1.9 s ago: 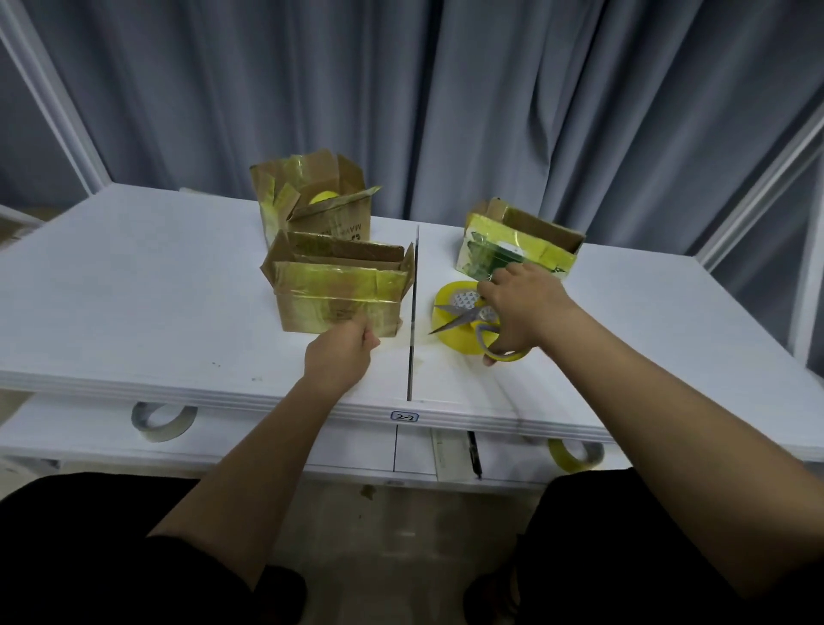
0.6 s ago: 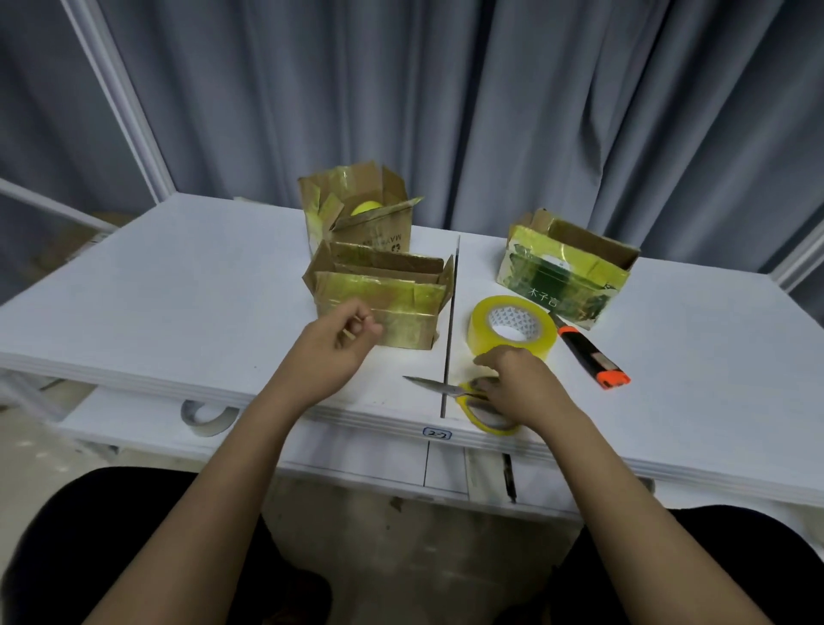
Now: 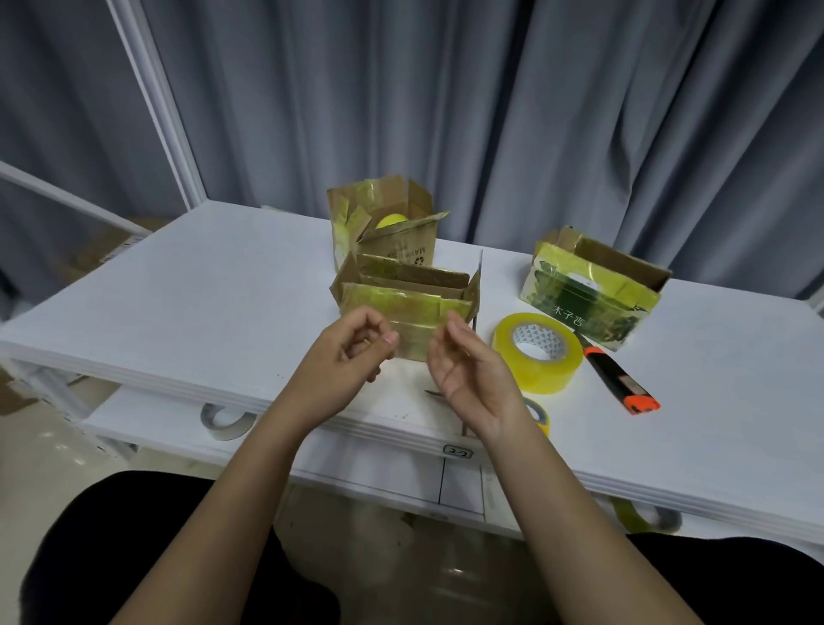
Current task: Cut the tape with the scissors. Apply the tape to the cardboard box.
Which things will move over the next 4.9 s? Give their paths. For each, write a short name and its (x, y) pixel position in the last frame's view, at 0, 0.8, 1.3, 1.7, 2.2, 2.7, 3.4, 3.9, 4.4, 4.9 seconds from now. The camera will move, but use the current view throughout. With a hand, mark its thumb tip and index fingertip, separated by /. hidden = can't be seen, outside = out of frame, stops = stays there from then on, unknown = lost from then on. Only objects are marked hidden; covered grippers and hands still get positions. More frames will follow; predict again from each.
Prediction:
left hand: (396, 334)/(390, 342) (390, 319)/(396, 324) (446, 307)/(438, 298) (451, 303)/(435, 307) (452, 297)/(450, 301) (437, 289)/(449, 307) (463, 303)/(446, 310) (462, 297)/(447, 311) (456, 291)/(450, 310) (450, 280)/(439, 311)
right hand: (443, 325)/(445, 314) (470, 281)/(485, 240) (470, 299)/(475, 252) (467, 293)/(470, 249) (462, 292)/(465, 249) (459, 293)/(460, 251) (456, 282)/(457, 242) (488, 301)/(483, 287) (462, 359)/(446, 354) (454, 320)/(474, 275)

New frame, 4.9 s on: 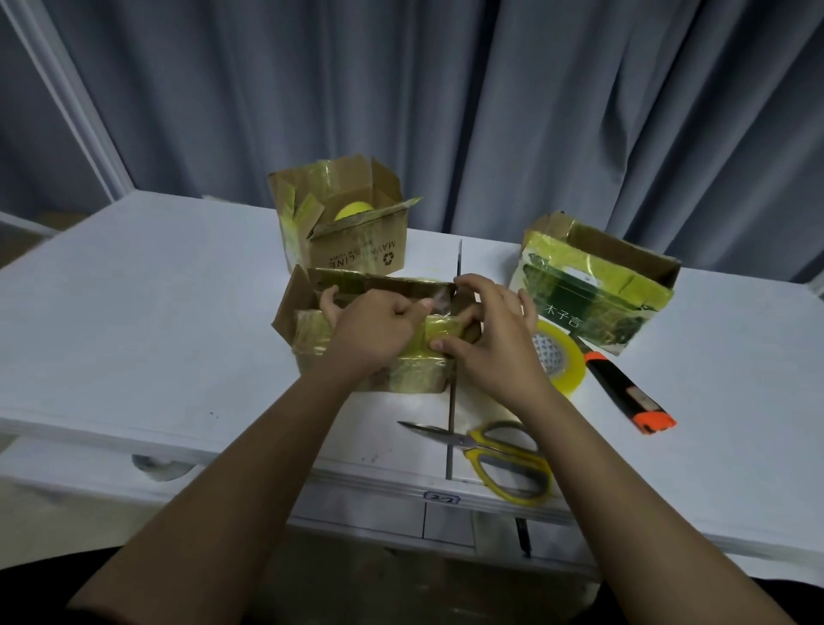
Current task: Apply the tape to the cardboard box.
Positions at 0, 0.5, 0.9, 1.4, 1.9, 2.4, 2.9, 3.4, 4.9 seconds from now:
small yellow-green cardboard box: (377, 331) (377, 332) (377, 333) (377, 330) (376, 330) (362, 333) (374, 332) (376, 332) (366, 312)
left hand: (425, 286)/(413, 325) (434, 296)/(411, 319) (427, 299)/(404, 309) (426, 337)/(432, 316) (430, 334)/(431, 324) (401, 337)/(410, 325) (289, 331)/(335, 308) (364, 341)/(342, 327) (372, 325)/(360, 304)
right hand: (431, 337)/(454, 280) (431, 341)/(452, 303) (431, 345)/(454, 309) (431, 342)/(455, 311) (431, 352)/(439, 324) (421, 358)/(405, 345) (421, 359)/(409, 338) (400, 361)/(402, 350) (424, 335)/(427, 285)

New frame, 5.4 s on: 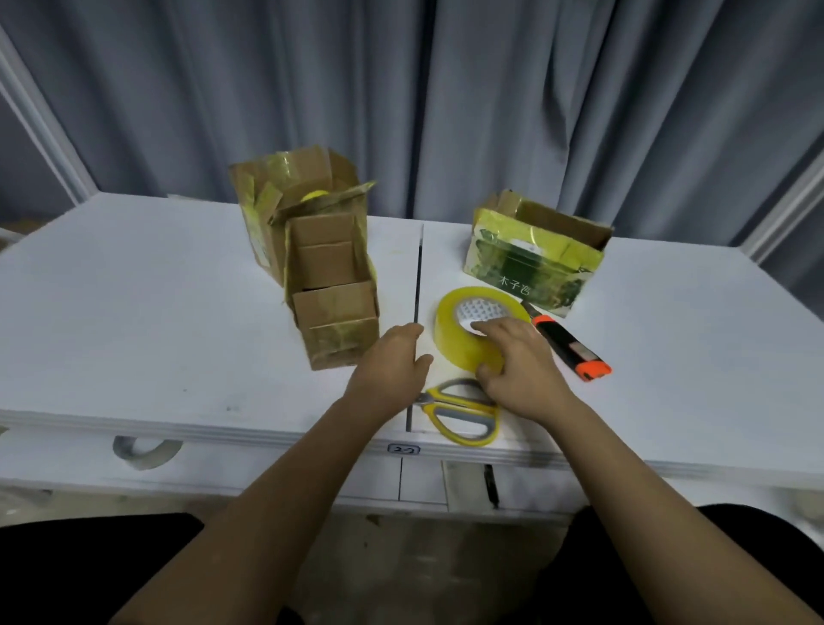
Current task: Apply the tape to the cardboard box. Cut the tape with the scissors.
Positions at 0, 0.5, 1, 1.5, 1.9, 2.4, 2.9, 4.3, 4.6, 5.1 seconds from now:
yellow and grey scissors: (438, 402) (438, 402) (438, 402) (438, 402) (438, 402) (438, 402) (438, 402) (497, 352) (491, 324) (442, 324)
yellow tape roll: (479, 326) (482, 326) (482, 327) (486, 323) (486, 322) (486, 333) (476, 336) (476, 336) (450, 345) (435, 350)
left hand: (428, 349)/(421, 321) (424, 338)/(428, 320) (425, 336)/(433, 336) (433, 348)/(434, 337) (438, 332)/(430, 340) (392, 356)/(382, 358) (356, 360)/(348, 365) (361, 338)/(358, 345) (359, 301)/(360, 307) (320, 338)/(318, 343)
right hand: (479, 367)/(474, 327) (477, 364)/(471, 324) (477, 368)/(472, 329) (474, 357)/(469, 318) (485, 354)/(472, 317) (474, 361)/(469, 331) (449, 380)/(458, 375) (491, 394)/(508, 337) (493, 380)/(498, 300) (455, 349)/(441, 295)

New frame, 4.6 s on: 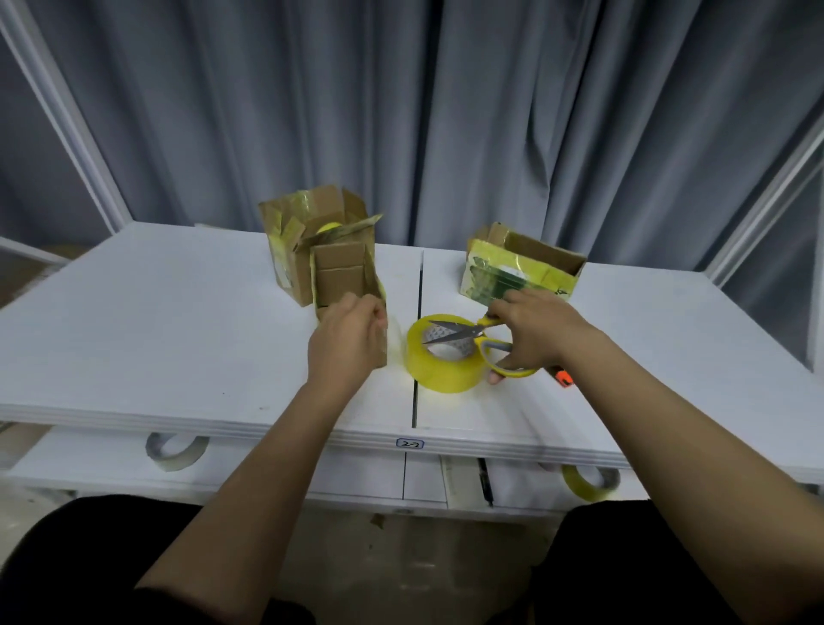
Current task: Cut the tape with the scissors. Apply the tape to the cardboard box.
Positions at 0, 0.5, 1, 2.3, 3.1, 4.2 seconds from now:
yellow and grey scissors: (480, 335) (440, 335) (447, 351) (412, 335) (430, 347) (476, 402)
left hand: (373, 315)/(373, 320) (340, 346)/(339, 350) (345, 376)/(340, 379) (336, 350)/(329, 354) (307, 334)/(306, 339) (395, 336)/(390, 345)
right hand: (482, 380)/(486, 315) (451, 355)/(439, 311) (458, 399)/(448, 330) (424, 339)/(401, 316) (447, 358)/(438, 327) (424, 344)/(433, 326)

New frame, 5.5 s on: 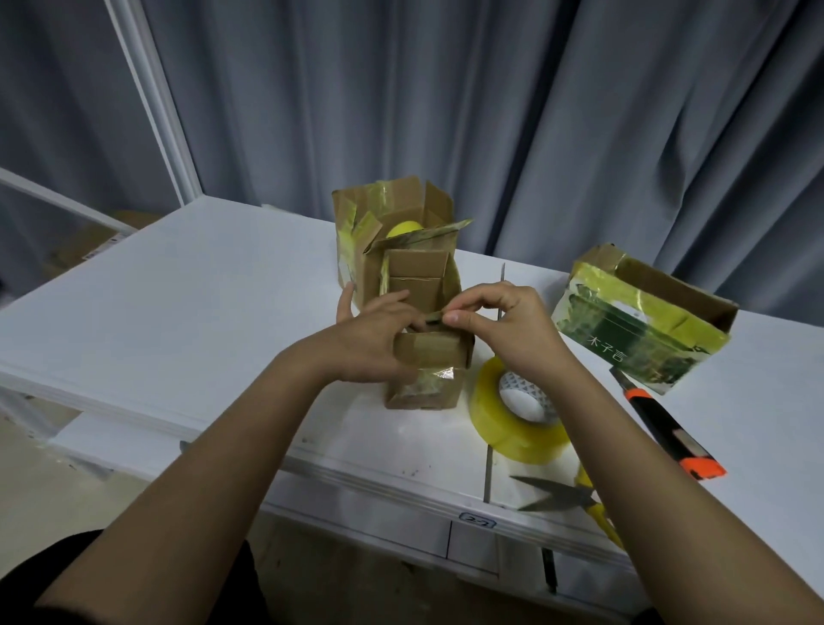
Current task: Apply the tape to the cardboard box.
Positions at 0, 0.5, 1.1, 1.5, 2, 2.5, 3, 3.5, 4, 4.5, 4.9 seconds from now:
yellow tape roll: (520, 410) (520, 410) (520, 410) (520, 410) (520, 410) (520, 410) (520, 410) (550, 388) (595, 368) (600, 375) (600, 375)
small yellow-green cardboard box: (426, 332) (426, 330) (427, 329) (426, 331) (427, 328) (435, 327) (425, 325) (433, 322) (471, 322) (448, 356) (445, 359)
left hand: (418, 367)/(431, 326) (443, 345)/(432, 350) (434, 317)/(408, 353) (435, 315)/(409, 347) (431, 309)/(411, 321) (423, 356)/(422, 343) (428, 339)/(438, 338) (418, 351)/(435, 349) (453, 344)/(460, 353) (368, 350)/(396, 334) (425, 399)/(401, 338)
right hand: (442, 312)/(444, 309) (438, 297)/(440, 295) (438, 365)/(423, 354) (471, 375)/(460, 381) (444, 348)/(453, 298) (442, 357)/(450, 317) (478, 374)/(488, 321) (534, 415)/(526, 384) (555, 377)/(560, 328) (493, 379)/(492, 362) (478, 386)/(483, 368)

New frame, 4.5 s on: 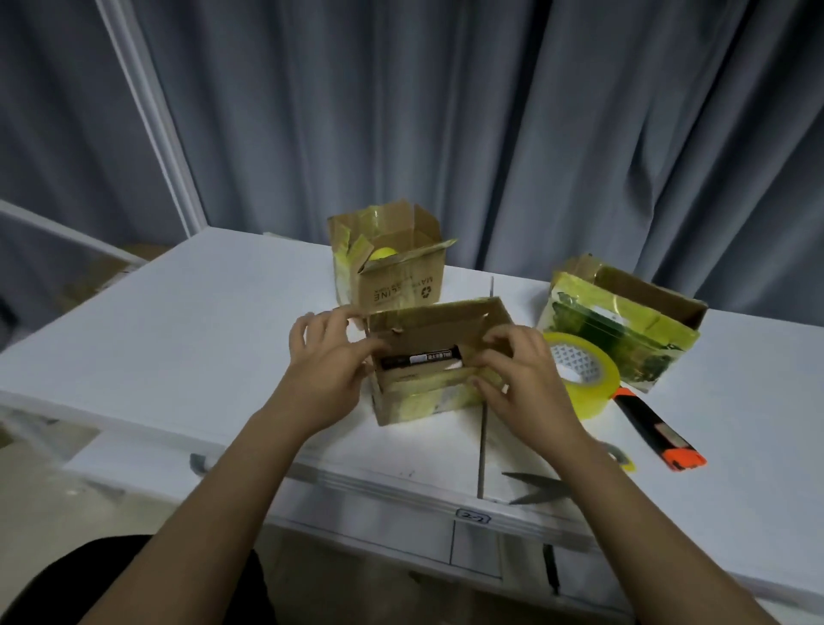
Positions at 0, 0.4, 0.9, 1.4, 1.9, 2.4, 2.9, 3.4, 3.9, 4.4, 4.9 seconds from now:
yellow tape roll: (577, 374) (577, 374) (577, 374) (576, 360) (579, 356) (585, 354) (591, 378) (609, 445) (656, 388) (620, 367) (514, 299)
left hand: (362, 359)/(387, 343) (415, 401)/(392, 346) (398, 351)/(367, 293) (464, 362)/(438, 319) (454, 354)/(439, 323) (524, 349)/(537, 321) (530, 332)/(531, 335) (598, 319)/(584, 328) (620, 258)/(602, 263) (448, 272)/(440, 284) (357, 279)/(356, 279)
right hand: (478, 380)/(477, 365) (464, 387)/(468, 371) (471, 350)/(487, 282) (517, 360)/(514, 330) (553, 384)/(569, 349) (545, 393)/(565, 346) (535, 394)/(556, 353) (578, 371)/(607, 374) (644, 356)/(612, 366) (560, 311)/(568, 303) (457, 266)/(462, 263)

